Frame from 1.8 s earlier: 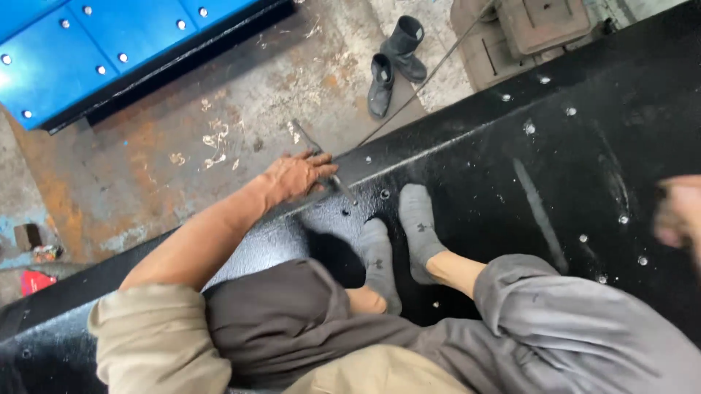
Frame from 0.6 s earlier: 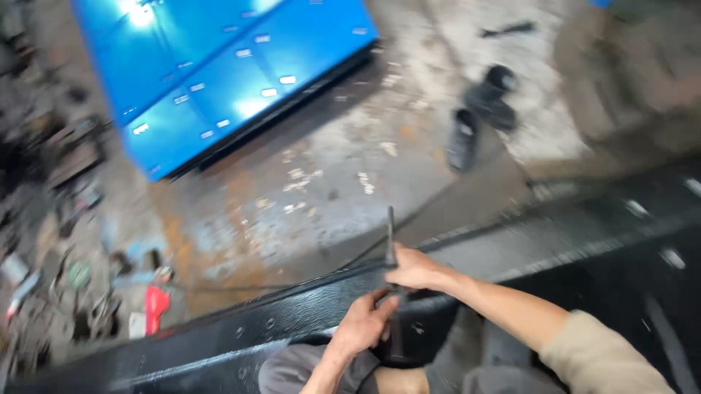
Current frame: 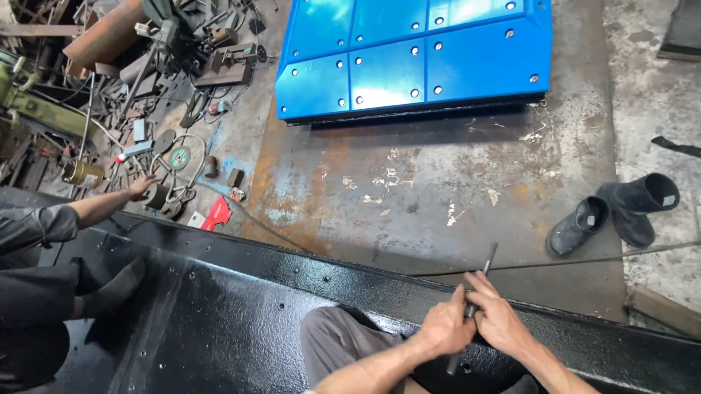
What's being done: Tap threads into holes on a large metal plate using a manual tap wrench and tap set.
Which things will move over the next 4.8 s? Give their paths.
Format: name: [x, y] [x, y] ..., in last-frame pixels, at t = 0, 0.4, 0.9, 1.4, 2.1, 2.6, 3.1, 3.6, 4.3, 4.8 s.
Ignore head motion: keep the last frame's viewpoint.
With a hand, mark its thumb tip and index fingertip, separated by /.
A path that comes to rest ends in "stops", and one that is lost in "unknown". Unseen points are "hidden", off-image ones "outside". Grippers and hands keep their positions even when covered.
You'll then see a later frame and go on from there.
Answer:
metal tap wrench with tap: [471, 306] [474, 294] [483, 310] [476, 304] [478, 303] [474, 308] [477, 299] [476, 298] [526, 304] [528, 303]
left hand: [469, 320]/[456, 287] [475, 323]/[462, 298] [495, 333]/[497, 338] [462, 318]/[467, 303] [471, 311]/[476, 304] [475, 317]/[478, 309] [466, 318]/[470, 313] [479, 314]/[479, 307] [530, 323]/[533, 317] [528, 324]/[531, 320]
right hand: [482, 316]/[461, 296] [475, 304]/[473, 288] [472, 301]/[476, 284] [484, 312]/[465, 308] [485, 306]/[465, 299] [486, 310]/[460, 293] [461, 295]/[492, 259] [482, 308]/[465, 287] [535, 316]/[527, 293] [533, 311]/[536, 299]

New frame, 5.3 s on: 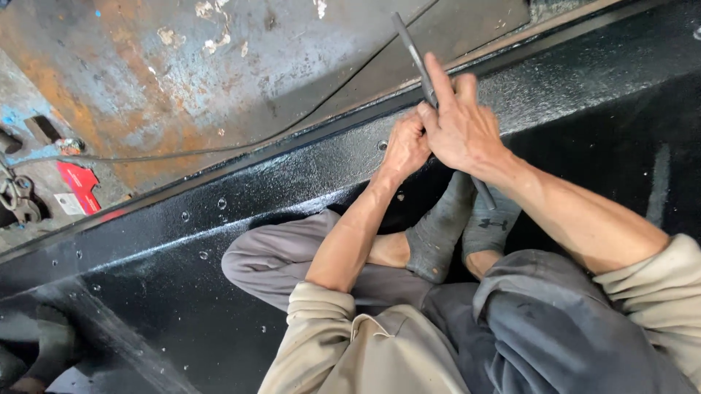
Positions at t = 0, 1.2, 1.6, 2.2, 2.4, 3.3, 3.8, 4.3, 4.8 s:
left hand: [437, 123]/[439, 117] [446, 124]/[445, 106] [445, 124]/[446, 115] [449, 123]/[447, 116] [449, 124]/[448, 118] [442, 125]/[444, 115] [438, 147]/[439, 140] [397, 165]/[403, 154] [465, 21]/[454, 21]
right hand: [423, 110]/[440, 61] [461, 119]/[467, 85] [428, 116]/[462, 111] [457, 114]/[420, 90] [461, 108]/[423, 95] [426, 109]/[447, 77] [427, 101]/[457, 80] [449, 83]/[464, 62] [428, 197]/[438, 173]

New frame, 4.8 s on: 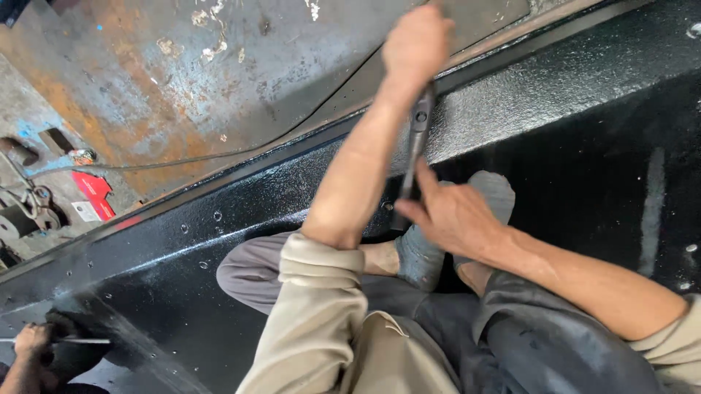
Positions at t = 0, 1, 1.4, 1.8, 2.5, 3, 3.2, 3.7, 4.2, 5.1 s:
metal tap wrench with tap: [422, 116] [421, 118] [404, 116] [399, 114] [389, 119] [419, 124] [406, 124] [415, 127] [412, 121] [428, 130]
left hand: [445, 26]/[435, 26] [515, 74]/[506, 70] [335, 158]/[335, 145] [439, 54]/[437, 48] [387, 45]/[380, 45] [427, 227]/[432, 218] [360, 196]/[366, 186] [470, 43]/[469, 37] [350, 176]/[352, 150] [525, 63]/[511, 59]
right hand: [408, 207]/[419, 182] [591, 154]/[575, 161] [589, 152]/[574, 160] [588, 152]/[575, 167] [583, 147]/[570, 164] [592, 149]/[576, 164] [590, 151]/[574, 165] [584, 148]/[570, 166] [595, 145]/[578, 162] [585, 152]/[571, 168]

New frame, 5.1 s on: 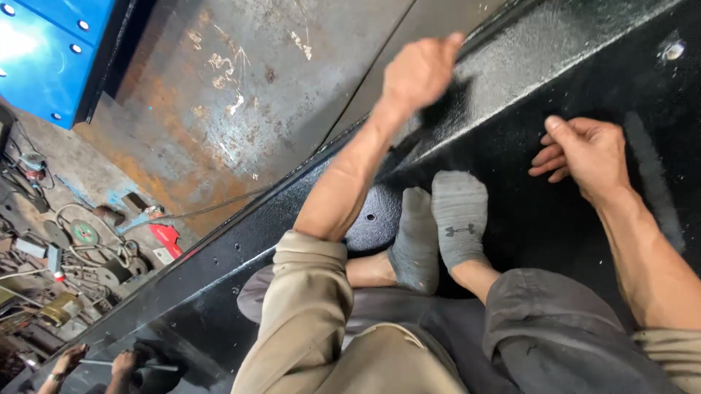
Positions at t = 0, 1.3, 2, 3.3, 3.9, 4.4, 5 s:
metal tap wrench with tap: [383, 134] [357, 139] [365, 135] [374, 122] [364, 133] [381, 127] [363, 134]
left hand: [451, 53]/[447, 51] [327, 60]/[330, 76] [477, 131]/[449, 128] [423, 56]/[405, 60] [354, 205]/[346, 176] [436, 62]/[418, 65] [350, 198]/[338, 163]
right hand: [552, 122]/[546, 141] [557, 128]/[550, 146] [551, 121]/[547, 139] [382, 161]/[381, 134] [375, 155]/[379, 135] [372, 156]/[379, 135] [372, 148]/[371, 139]

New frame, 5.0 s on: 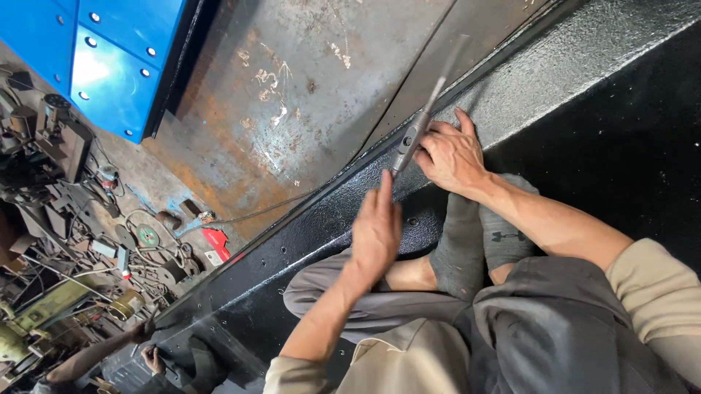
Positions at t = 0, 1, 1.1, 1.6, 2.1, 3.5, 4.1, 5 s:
metal tap wrench with tap: [409, 140] [409, 139] [407, 140] [408, 136] [415, 138] [415, 146] [410, 130] [439, 222]
left hand: [397, 204]/[385, 170] [396, 203]/[383, 174] [434, 219]/[411, 182] [449, 59]/[442, 58] [401, 188]/[387, 155] [500, 140]/[472, 123] [377, 95]/[381, 105] [467, 225]/[455, 205]
right hand: [417, 154]/[416, 145] [417, 153]/[416, 145] [417, 154]/[415, 144] [421, 158]/[422, 146] [424, 154]/[421, 144] [437, 153]/[435, 138] [415, 146]/[416, 138] [472, 245]/[481, 226]

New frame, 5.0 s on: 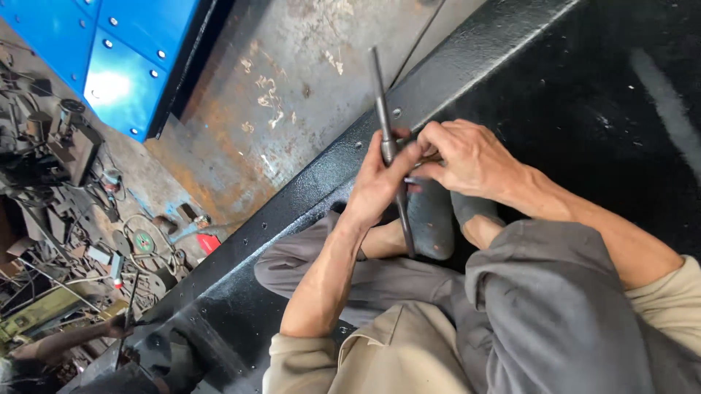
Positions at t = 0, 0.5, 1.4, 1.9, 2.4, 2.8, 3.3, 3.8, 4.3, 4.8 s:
metal tap wrench with tap: [389, 148] [420, 144] [399, 144] [425, 155] [411, 156] [421, 163] [432, 135] [429, 151] [425, 149] [427, 145]
left hand: [412, 146]/[405, 136] [438, 148]/[425, 138] [408, 151]/[410, 132] [451, 160]/[456, 155] [380, 165]/[379, 137] [308, 218]/[299, 207] [432, 215]/[429, 201] [452, 213]/[453, 216] [425, 213]/[428, 211] [356, 151]/[356, 148]
right hand: [420, 170]/[425, 147] [567, 223]/[560, 184] [653, 313]/[656, 296] [600, 182]/[608, 156] [410, 175]/[414, 142] [425, 167]/[419, 161] [421, 148]/[435, 142] [423, 165]/[421, 144] [425, 163]/[423, 159] [414, 157]/[429, 149]

